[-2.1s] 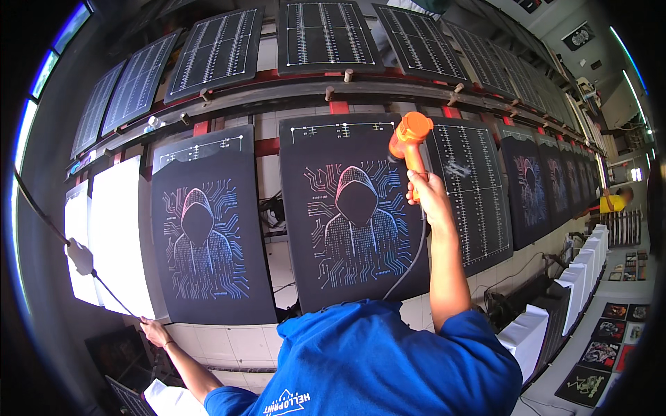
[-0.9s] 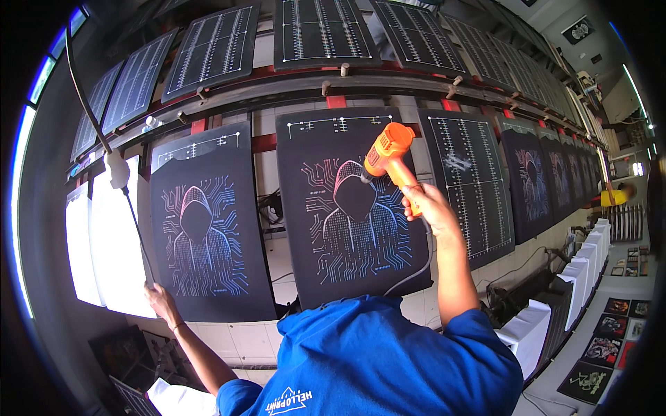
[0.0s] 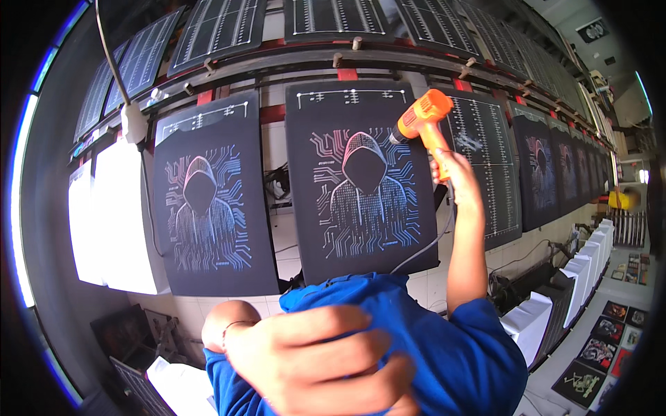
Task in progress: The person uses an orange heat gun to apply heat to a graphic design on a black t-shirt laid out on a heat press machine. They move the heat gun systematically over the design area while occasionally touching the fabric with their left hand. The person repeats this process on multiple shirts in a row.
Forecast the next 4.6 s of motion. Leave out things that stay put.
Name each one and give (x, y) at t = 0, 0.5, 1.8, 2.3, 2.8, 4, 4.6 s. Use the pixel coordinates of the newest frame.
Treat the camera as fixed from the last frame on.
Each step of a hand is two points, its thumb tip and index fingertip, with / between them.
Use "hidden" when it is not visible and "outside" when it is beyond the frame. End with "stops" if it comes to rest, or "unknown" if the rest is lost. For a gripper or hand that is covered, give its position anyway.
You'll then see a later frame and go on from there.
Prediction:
orange heat gun: (427, 123) (428, 129) (422, 128) (424, 137) (434, 136) (446, 132) (451, 133)
left hand: (405, 387)/(417, 381) (288, 223)/(290, 215) (295, 216)/(295, 218) (294, 215)/(294, 217) (295, 215)/(294, 217) (289, 226)/(328, 236) (320, 213)/(339, 231)
right hand: (436, 150)/(434, 156) (435, 160)/(433, 168) (426, 163)/(422, 169) (426, 172)/(423, 174) (433, 172)/(429, 177) (448, 167)/(442, 175) (452, 167)/(446, 174)

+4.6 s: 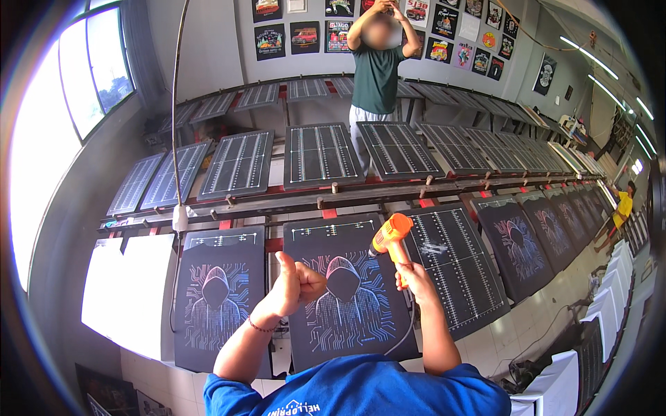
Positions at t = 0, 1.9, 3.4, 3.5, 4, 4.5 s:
orange heat gun: (393, 239) (387, 253) (375, 263) (381, 261) (391, 255) (390, 267)
left hand: (272, 253)/(294, 285) (287, 309)/(285, 309) (293, 314)/(290, 320) stops
right hand: (399, 264)/(398, 271) (395, 276)/(395, 281) (386, 287)/(386, 291) (391, 284)/(392, 289) (397, 279)/(399, 286) (400, 292)/(401, 296)

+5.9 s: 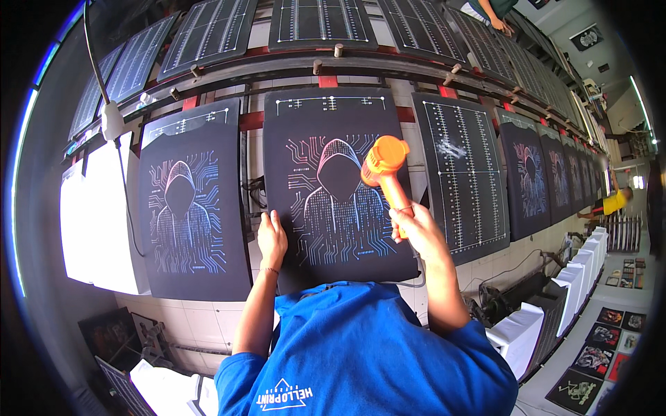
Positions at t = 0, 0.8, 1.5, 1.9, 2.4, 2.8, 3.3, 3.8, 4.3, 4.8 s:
orange heat gun: (386, 172) (350, 180) (331, 188) (425, 185) (333, 194) (425, 189) (369, 195) (378, 196) (415, 197) (342, 208)
left hand: (275, 213)/(272, 221) (273, 213)/(270, 217) (269, 213)/(270, 216) (269, 214)/(272, 218) (262, 224)/(269, 222) (268, 226)/(275, 229) (267, 226)/(274, 232) stops
right hand: (395, 209)/(394, 212) (368, 221)/(366, 226) (351, 230)/(350, 235) (426, 221)/(423, 224) (351, 235)/(351, 238) (424, 225)/(420, 230) (386, 235)/(381, 238) (391, 236)/(386, 238) (422, 233)/(416, 236) (364, 248)/(360, 252)

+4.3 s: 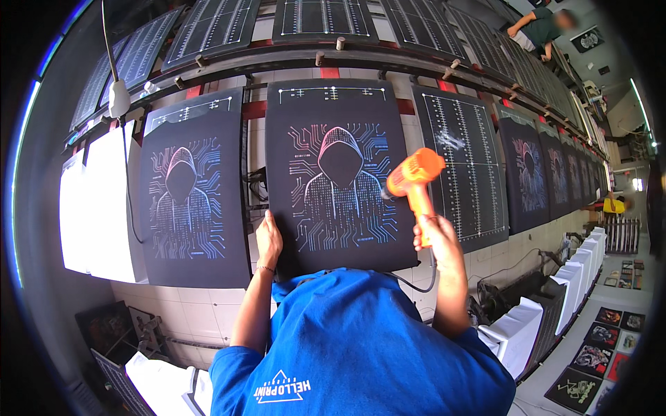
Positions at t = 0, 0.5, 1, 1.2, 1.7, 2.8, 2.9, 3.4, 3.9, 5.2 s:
orange heat gun: (415, 181) (344, 188) (425, 189) (374, 190) (425, 192) (366, 203) (341, 206) (420, 205) (418, 206) (407, 224)
left hand: (268, 211)/(274, 225) (267, 211)/(273, 224) (267, 211)/(273, 225) (266, 211)/(273, 224) (266, 211)/(273, 225) (266, 217)/(268, 220) (258, 222)/(258, 221) (271, 234)/(271, 231) (281, 251)/(279, 243) (323, 292)/(314, 269)
right hand: (422, 216)/(417, 220) (365, 229)/(361, 233) (427, 225)/(422, 229) (385, 231)/(382, 235) (427, 230)/(422, 233) (376, 246)/(371, 247) (360, 249)/(356, 251) (417, 239)/(411, 243) (424, 240)/(420, 245) (423, 259)/(420, 262)

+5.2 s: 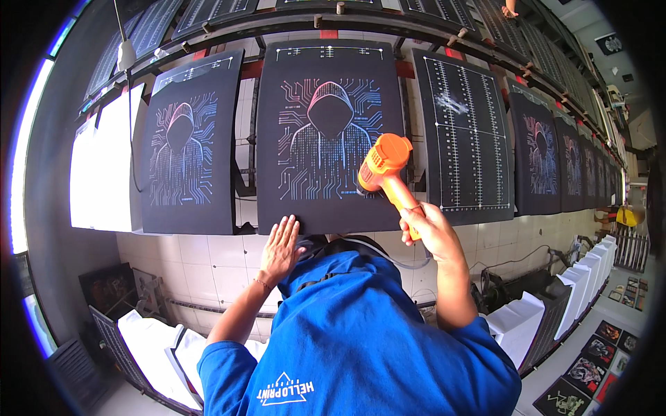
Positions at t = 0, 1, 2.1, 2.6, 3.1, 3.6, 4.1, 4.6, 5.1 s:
orange heat gun: (387, 171) (375, 156) (368, 187) (370, 180) (368, 175) (364, 169) (369, 173) (377, 166) (363, 153)
left hand: (305, 248)/(298, 221) (278, 205)/(261, 185) (271, 201)/(256, 183) (269, 201)/(257, 182) (164, 154)/(196, 160) unknown
right hand: (402, 211)/(401, 216) (383, 197)/(381, 201) (376, 232)/(377, 232) (373, 228)/(375, 227) (374, 224)/(374, 223) (374, 222)/(374, 217) (375, 221)/(373, 220) (381, 216)/(378, 214) (362, 202)/(364, 206)

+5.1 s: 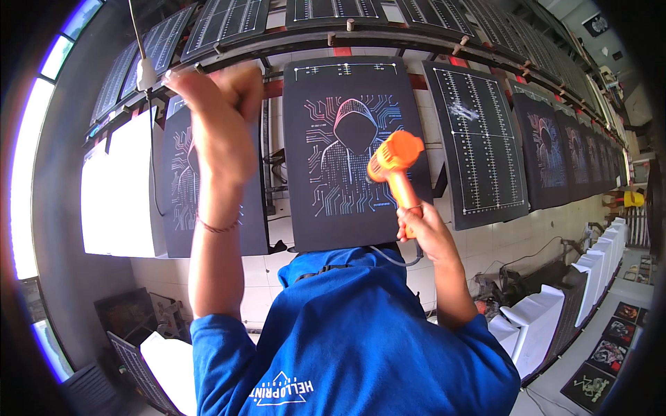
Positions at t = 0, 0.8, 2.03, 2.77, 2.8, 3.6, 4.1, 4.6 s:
orange heat gun: (395, 166) (363, 195) (309, 176) (336, 171) (339, 165) (350, 157) (375, 164) (359, 135)
left hand: (181, 91)/(240, 124) (293, 205)/(289, 201) (230, 211)/(209, 212) (242, 209)/(222, 204) (247, 208)/(227, 203) (317, 191)/(299, 171) (337, 200)/(326, 175) (323, 151)/(309, 132)
right hand: (400, 213)/(401, 216) (382, 236)/(383, 236) (330, 216)/(339, 217) (364, 203)/(370, 207) (364, 199)/(369, 204) (375, 189)/(380, 192) (394, 197)/(395, 199) (378, 170)/(378, 176)

